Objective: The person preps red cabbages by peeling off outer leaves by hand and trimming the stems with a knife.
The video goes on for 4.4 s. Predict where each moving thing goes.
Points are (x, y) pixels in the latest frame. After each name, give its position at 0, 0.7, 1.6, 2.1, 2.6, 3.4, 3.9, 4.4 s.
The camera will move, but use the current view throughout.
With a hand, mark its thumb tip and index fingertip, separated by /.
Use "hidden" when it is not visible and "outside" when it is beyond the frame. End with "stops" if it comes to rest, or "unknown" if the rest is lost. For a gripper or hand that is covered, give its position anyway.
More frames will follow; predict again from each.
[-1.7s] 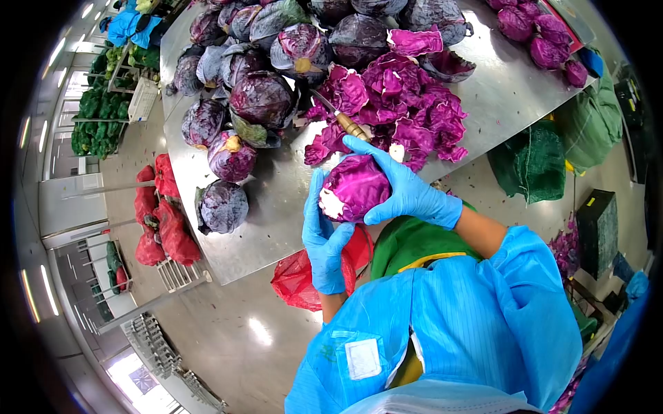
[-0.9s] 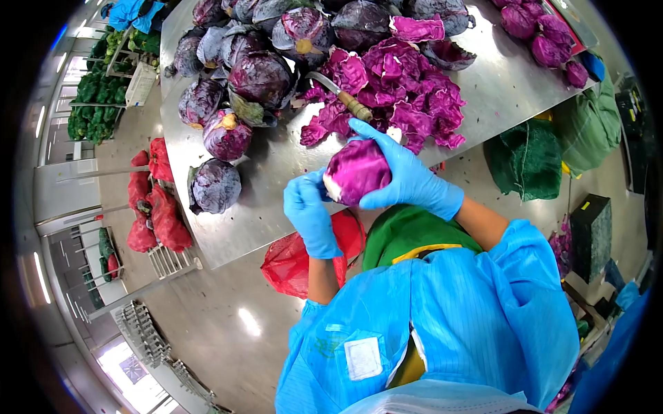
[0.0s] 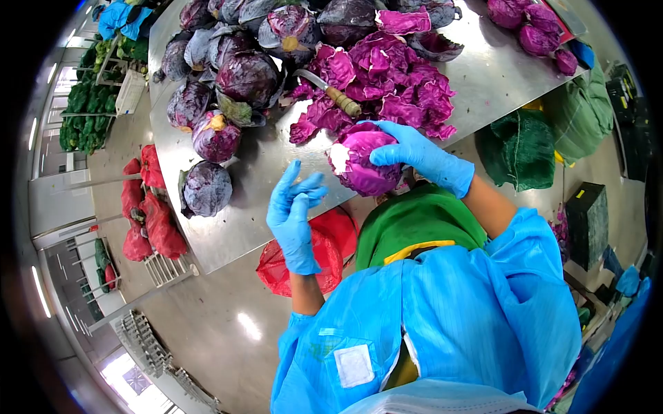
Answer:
bright purple peeled cabbage: (366, 160) (360, 196) (402, 143) (493, 83) (520, 72) (536, 75) (520, 72) (502, 60)
left hand: (310, 196)/(302, 164) (310, 175)/(302, 147) (334, 160)/(369, 147) (480, 74)/(460, 57) (518, 69)/(513, 54) (524, 53)/(513, 58) (502, 53)/(515, 68) (496, 48)/(488, 55)
right hand: (367, 159)/(359, 131) (362, 161)/(343, 175) (444, 127)/(395, 124) (516, 79)/(473, 86) (564, 71)/(550, 50) (545, 55)/(523, 43) (518, 40)/(504, 55) (548, 102)/(538, 70)

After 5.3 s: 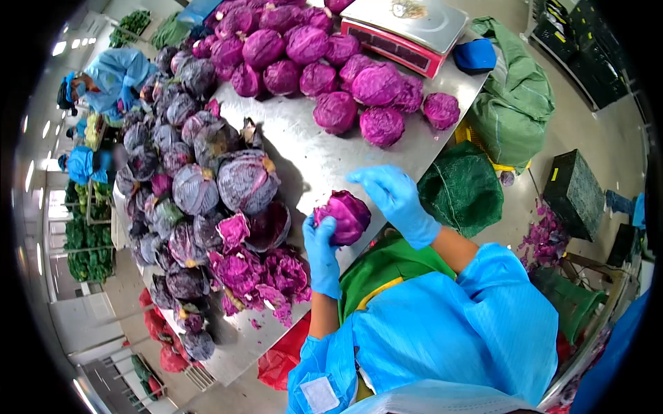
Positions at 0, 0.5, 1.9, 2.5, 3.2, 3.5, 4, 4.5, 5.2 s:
bright purple peeled cabbage: (343, 217) (321, 130) hidden hidden hidden hidden hidden hidden hidden
curved knife with wooden handle: hidden hidden (224, 290) (230, 274) (221, 355) (232, 348) (223, 313) (232, 317) (245, 324)
small red cabbage with dark outer leaves: (198, 344) (198, 344) (198, 344) (193, 347) (225, 377) (227, 366) (233, 350) (235, 356) (227, 340)
wilted gray-purple outer leaf: hidden hidden hidden hidden hidden (225, 360) (229, 318) (196, 288) (211, 286)
left hand: (333, 216)/(316, 202) (302, 123)/(309, 120) (243, 362)/(239, 361) (198, 345)/(176, 346) (225, 389)/(219, 384) (227, 376)/(221, 371) (239, 355)/(215, 347) (239, 364)/(222, 362) (239, 343)/(211, 340)
right hand: (364, 184)/(356, 181) (423, 206)/(419, 206) (229, 307)/(228, 293) (223, 296)/(225, 289) (214, 368)/(219, 360) (228, 367)/(228, 357) (222, 330)/(222, 321) (194, 303)/(188, 292) (245, 331)/(241, 328)

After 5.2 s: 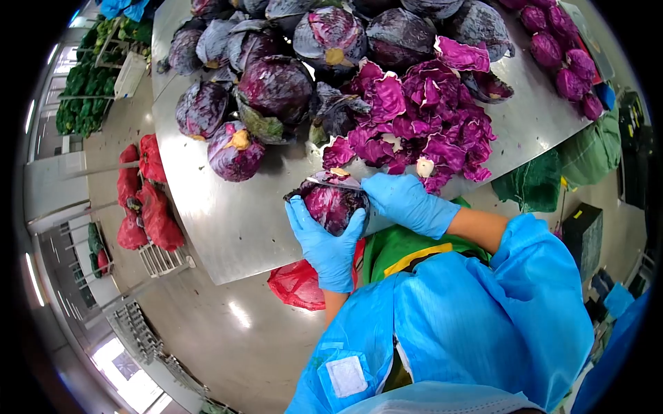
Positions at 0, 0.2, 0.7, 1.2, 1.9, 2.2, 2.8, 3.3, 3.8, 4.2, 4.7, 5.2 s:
curved knife with wooden handle: (354, 188) (355, 191) (353, 191) (360, 177) (502, 164) (477, 120) (543, 110) stops
small red cabbage with dark outer leaves: (333, 203) (331, 200) (331, 200) (326, 210) (281, 223) (246, 206) (245, 213) (245, 213) (245, 213) (245, 213) (245, 213) (199, 195)
heap of loose purple cabbage leaves: (420, 119) (420, 119) (420, 119) (420, 119) (420, 119) (420, 119) (407, 127) (391, 168) (335, 234) (319, 267) hidden hidden
red mesh sack: (308, 282) (308, 282) (308, 282) (308, 282) (308, 282) (308, 282) (308, 282) (308, 282) (308, 282) (308, 282) (330, 262) (338, 266)
wilted gray-purple outer leaf: (334, 110) (334, 110) (334, 110) (334, 110) (334, 110) (334, 110) (334, 110) (307, 169) (286, 223) hidden hidden hidden
round veined purple outer leaf: hidden hidden hidden hidden (321, 187) (321, 187) (315, 165) hidden hidden hidden hidden hidden
left hand: (358, 213)/(294, 199) (355, 211)/(294, 196) (350, 211)/(295, 197) (345, 230)/(288, 211) (267, 246)/(269, 228) (243, 237)/(260, 215) (355, 159)/(303, 154) (389, 139)/(363, 104) (329, 269)/(303, 244) (341, 296)/(326, 287) (350, 278)/(346, 283) (176, 192)/(169, 190)
right hand: (371, 196)/(369, 188) (374, 195)/(374, 191) (371, 195)/(373, 192) (371, 185)/(373, 181) (514, 140)/(500, 134) (476, 131)/(461, 120) (513, 104)/(516, 85) (420, 118)/(429, 114) (341, 262)/(355, 230) (325, 287)/(317, 267) (362, 255)/(362, 249) (505, 137)/(518, 118)

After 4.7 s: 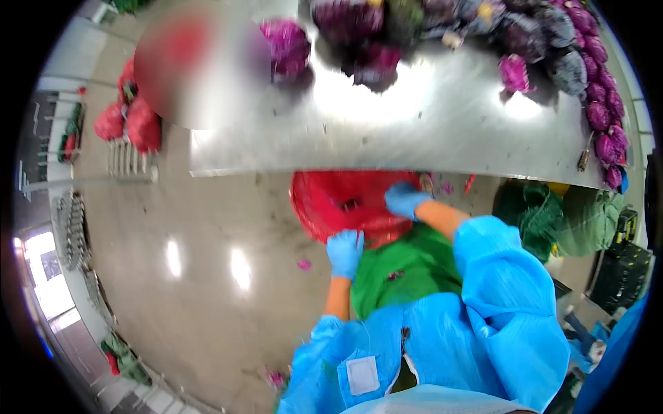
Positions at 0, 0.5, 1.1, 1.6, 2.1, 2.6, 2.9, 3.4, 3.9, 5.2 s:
curved knife with wooden handle: (586, 151) (586, 151) (574, 156) (574, 162) (519, 86) (463, 62) (501, 74) (498, 76) (513, 92) (487, 81)
small red cabbage with dark outer leaves: (264, 50) (246, 51) (283, 123) (375, 124) (427, 87) (410, 105) (438, 108) (440, 105) stops
red mesh sack: (352, 205) (379, 201) stops
left hand: (364, 236)/(355, 240) (247, 12)/(233, 13) (322, 79)/(272, 72) (425, 112)/(361, 82) (483, 91)/(457, 28) (486, 100)/(415, 55) (503, 103)/(457, 44) (508, 106)/(467, 45) (507, 106)/(477, 44) (507, 103)/(472, 40)
right hand: (390, 212)/(390, 208) (567, 147)/(579, 138) (581, 148)/(579, 152) (572, 170)/(576, 167) (528, 97)/(526, 84) (481, 77)/(474, 61) (513, 91)/(507, 69) (512, 85)/(505, 65) (520, 104)/(518, 84) (502, 92)/(506, 92)

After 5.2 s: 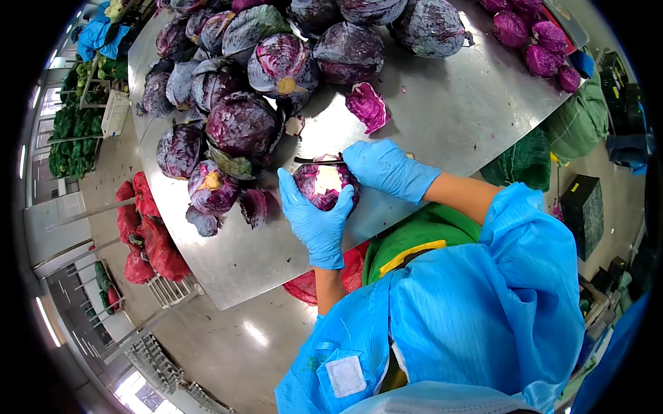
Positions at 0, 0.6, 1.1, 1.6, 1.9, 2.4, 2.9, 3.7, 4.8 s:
curved knife with wooden handle: (334, 161) (333, 197) (331, 186) (329, 174) (324, 174) (336, 137) (373, 95) (340, 168) hidden
small red cabbage with dark outer leaves: (326, 186) (305, 218) (329, 199) (325, 193) (326, 189) (338, 188) (311, 208) (330, 187) (312, 218)
long magenta leaf with dark tip: (329, 159) (318, 201) (439, 103) stops
dark purple cabbage leaf: hidden hidden hidden (321, 167) (317, 165) (322, 150) (344, 125) (352, 139) (352, 139)
broad magenta cabbage leaf: hidden hidden hidden hidden hidden hidden hidden (333, 158) (378, 146)
left hand: (350, 190)/(282, 170) (311, 222)/(265, 218) (351, 213)/(287, 188) (342, 201)/(282, 183) (342, 196)/(284, 177) (359, 202)/(295, 173) (331, 217)/(269, 198) (345, 188)/(293, 168) (324, 226)/(275, 214)
right hand: (352, 163)/(355, 158) (330, 195)/(335, 186) (361, 172)/(348, 150) (343, 178)/(333, 148) (340, 175)/(332, 147) (330, 145)/(341, 152) (374, 123)/(380, 105) (359, 176)/(362, 170) (395, 132)/(403, 125)

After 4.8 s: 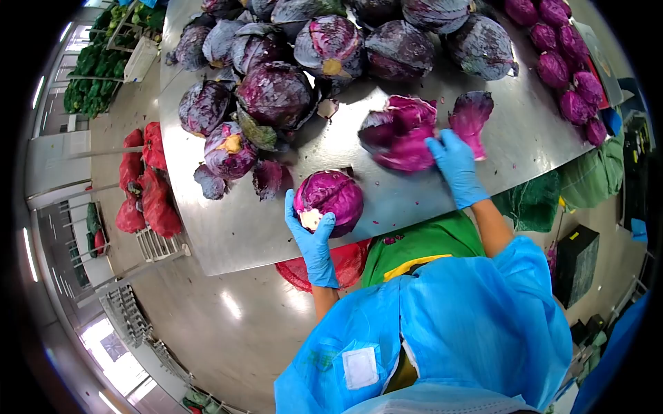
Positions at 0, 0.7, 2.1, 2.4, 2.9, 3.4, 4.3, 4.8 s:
curved knife with wooden handle: hidden (360, 181) (380, 133) (393, 147) (413, 172) (432, 195) (359, 168) (357, 142)
small red cabbage with dark outer leaves: (328, 203) (345, 186) (361, 169) (360, 185) (327, 211) (358, 189) (348, 181) (351, 181)
broad magenta cabbage leaf: (412, 148) (449, 143) stops
curled magenta cabbage leaf: hidden hidden (367, 143) (390, 146) (414, 117) (446, 97) stops
left hand: (339, 214)/(291, 191) (365, 197)/(306, 171) (388, 180)/(326, 151) (379, 199)/(324, 169) (331, 221)/(293, 200) (376, 197)/(319, 162) (363, 187)/(315, 159) (367, 186)/(313, 164)
right hand: (427, 139)/(435, 134) (371, 195)/(380, 193) (379, 148)/(385, 135) (389, 137)/(394, 133) (433, 111)/(440, 102) (425, 215)/(414, 212) (373, 179)/(380, 174) (365, 152)/(375, 148)

